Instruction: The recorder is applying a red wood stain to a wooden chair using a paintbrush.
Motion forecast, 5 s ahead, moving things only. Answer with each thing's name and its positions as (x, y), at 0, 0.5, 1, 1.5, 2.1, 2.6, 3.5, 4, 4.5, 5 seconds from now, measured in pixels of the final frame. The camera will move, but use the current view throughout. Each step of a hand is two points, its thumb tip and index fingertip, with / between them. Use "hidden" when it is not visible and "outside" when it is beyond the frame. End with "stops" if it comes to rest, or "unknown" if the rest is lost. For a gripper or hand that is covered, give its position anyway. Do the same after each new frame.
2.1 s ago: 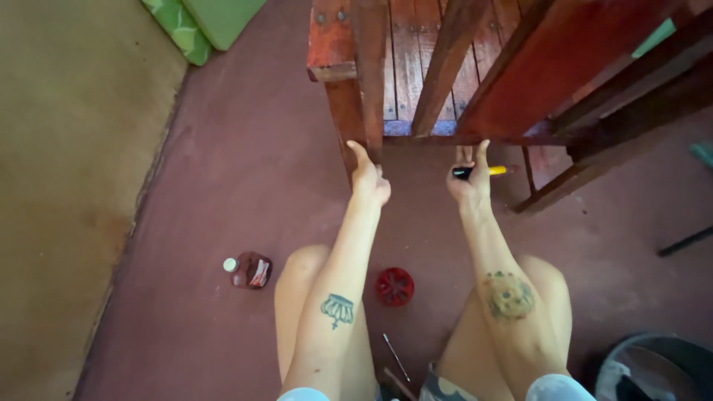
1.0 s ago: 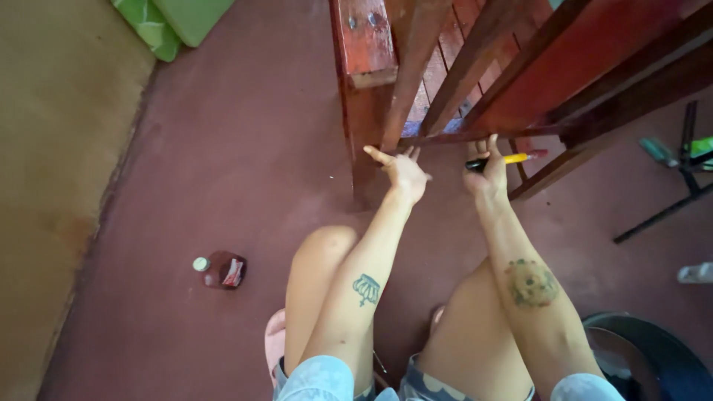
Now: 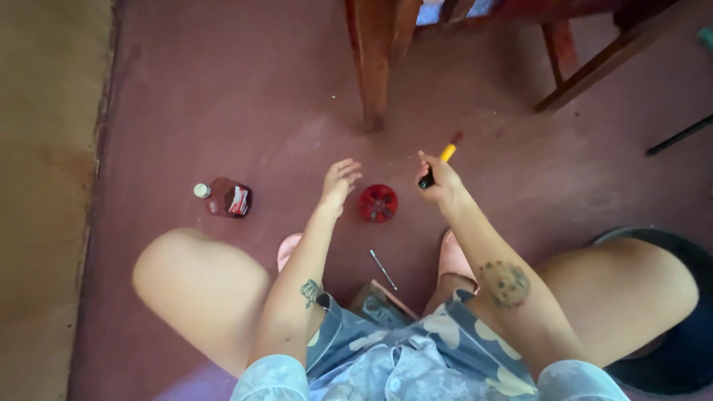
yellow-handled paintbrush: (446, 155) (408, 166) (414, 181) (400, 172) (413, 187) (417, 169) (399, 46) (402, 26) (389, 27) (384, 35)
red plastic stain cup: (378, 204) (374, 196) (345, 172) (350, 188) (333, 193) (295, 196) (252, 123) (238, 120) (240, 125) (241, 125)
left hand: (352, 175)/(351, 160) (385, 218)/(361, 180) (378, 185)/(347, 142) (387, 191)/(372, 147) (373, 189)/(332, 137) (367, 175)/(311, 123) (312, 172)/(250, 106) (310, 176)/(247, 111) (312, 177)/(251, 111) (314, 179)/(254, 113)
right hand: (422, 151)/(423, 155) (414, 175)/(413, 179) (458, 204)/(438, 178) (438, 191)/(421, 169) (438, 216)/(429, 209) (431, 200)/(426, 195) (419, 77)/(386, 87) (418, 58)/(388, 67) (411, 63)/(375, 75) (413, 68)/(378, 83)

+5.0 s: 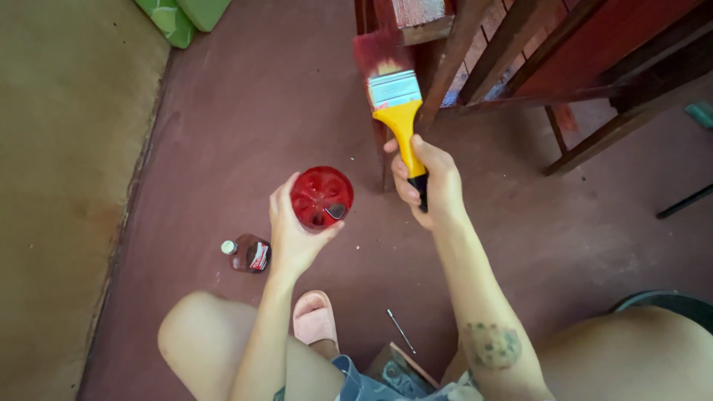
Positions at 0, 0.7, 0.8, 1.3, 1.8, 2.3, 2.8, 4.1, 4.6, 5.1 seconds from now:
yellow-handled paintbrush: (398, 117) (397, 154) (398, 171) (404, 164) (411, 140) (405, 114) (409, 193) (415, 153) (409, 179) (407, 170)
red plastic stain cup: (322, 198) (317, 197) (317, 198) (319, 198) (317, 197) (319, 198) (306, 197) (337, 198) (339, 197) (342, 194)
left hand: (341, 227)/(295, 174) (337, 225)/(290, 173) (337, 226)/(291, 174) (338, 226)/(291, 174) (337, 226)/(290, 173) (338, 227)/(293, 174) (327, 224)/(278, 174) (351, 226)/(313, 173) (354, 226)/(314, 173) (357, 223)/(317, 170)
right hand: (421, 140)/(394, 151) (413, 170)/(394, 178) (415, 186)/(396, 194) (418, 178)/(400, 189) (405, 157)/(409, 160) (397, 139)/(408, 126) (408, 208)/(412, 206) (414, 173)/(412, 180) (410, 195)/(412, 202) (404, 186)/(409, 189)

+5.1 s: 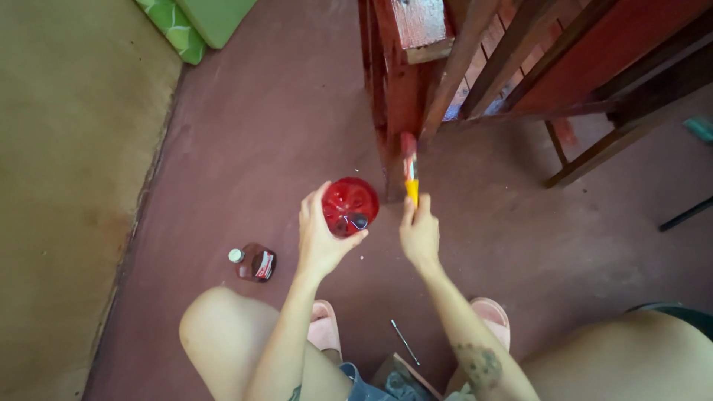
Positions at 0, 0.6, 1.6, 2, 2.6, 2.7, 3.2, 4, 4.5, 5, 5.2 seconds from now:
yellow-handled paintbrush: (412, 184) (413, 193) (410, 214) (424, 219) (419, 230) (416, 229) (416, 229) (427, 193) (417, 174) (425, 154) (414, 168)
red plastic stain cup: (350, 206) (344, 209) (388, 207) (372, 205) (362, 210) (364, 210) (366, 211) (340, 212) stops
left hand: (364, 235)/(326, 183) (359, 238)/(321, 185) (394, 239)/(373, 185) (381, 238)/(349, 180) (377, 239)/(340, 189) (377, 239)/(341, 188) (376, 241)/(342, 189) (356, 238)/(314, 194) stops
right hand: (409, 199)/(415, 203) (413, 205)/(418, 211) (432, 231)/(449, 220) (441, 230)/(449, 230) (429, 241)/(435, 237) (429, 242)/(437, 240) (427, 246)/(437, 239) (420, 206)/(430, 201) (409, 185)/(419, 180) (415, 168)/(426, 166) (411, 178)/(420, 177)

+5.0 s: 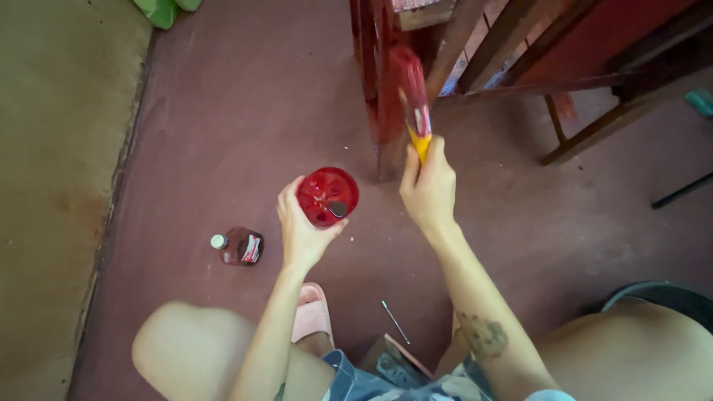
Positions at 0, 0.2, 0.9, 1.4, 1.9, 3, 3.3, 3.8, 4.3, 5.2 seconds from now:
yellow-handled paintbrush: (420, 134) (408, 149) (404, 171) (417, 157) (414, 177) (419, 145) (408, 142) (421, 146) (407, 183) (403, 182)
right hand: (408, 149)/(420, 148) (404, 160)/(413, 159) (402, 184)/(413, 183) (410, 170)/(421, 173) (409, 191)/(418, 192) (408, 160)/(420, 158) (402, 157)/(413, 155) (412, 159)/(421, 160) (399, 195)/(408, 197) (404, 197)/(414, 197)

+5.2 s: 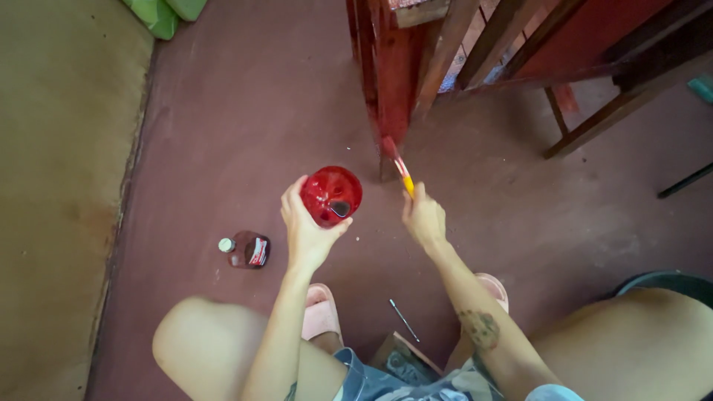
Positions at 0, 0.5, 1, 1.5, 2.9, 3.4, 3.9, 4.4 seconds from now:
yellow-handled paintbrush: (405, 178) (413, 181) (413, 154) (408, 170) (407, 126) (433, 125) (421, 194) (424, 216)
red plastic stain cup: (331, 196) (330, 200) (334, 199) (334, 200) (333, 197) (334, 199) (325, 201) (353, 200)
left hand: (350, 224)/(303, 177) (348, 226)/(305, 180) (352, 225)/(307, 179) (351, 227)/(308, 181) (349, 225)/(306, 177) (351, 226)/(309, 179) (342, 227)/(298, 180) (361, 236)/(327, 176)
right hand: (406, 193)/(417, 192) (410, 194)/(421, 193) (407, 166)/(416, 165) (403, 183)/(412, 184) (399, 133)/(412, 134) (419, 137)/(430, 138) (417, 206)/(427, 209) (448, 223)/(446, 203)

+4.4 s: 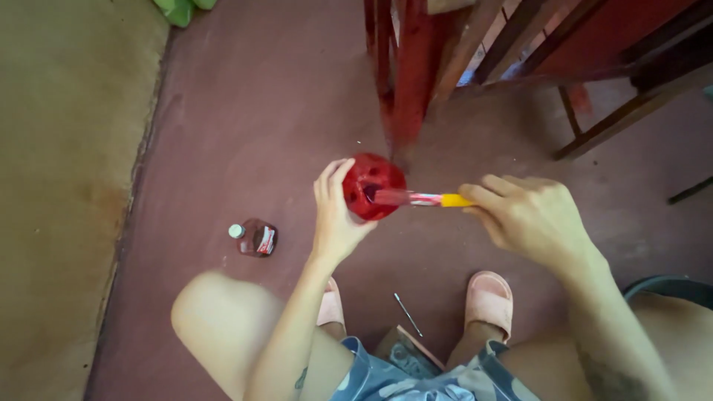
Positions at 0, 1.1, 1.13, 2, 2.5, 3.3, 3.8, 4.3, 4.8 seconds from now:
yellow-handled paintbrush: (446, 200) (431, 205) (432, 205) (426, 200) (425, 194) (438, 181) (439, 193) (434, 172) (478, 154)
red plastic stain cup: (373, 186) (375, 187) (375, 186) (327, 209) (333, 206) (368, 194) (372, 188) (376, 188) (396, 185)
left hand: (379, 222)/(350, 161) (386, 219)/(351, 164) (386, 216)/(350, 165) (347, 231)/(303, 193) (352, 229)/(309, 190) (382, 219)/(346, 174) (386, 213)/(349, 168) (390, 213)/(353, 169) (407, 215)/(373, 164)
right hand: (469, 208)/(468, 189) (440, 219)/(447, 207) (441, 217)/(448, 207) (422, 209)/(430, 202) (424, 202)/(432, 199) (433, 187)/(440, 181) (436, 202)/(442, 200) (433, 180)/(441, 174) (477, 164)/(483, 145)

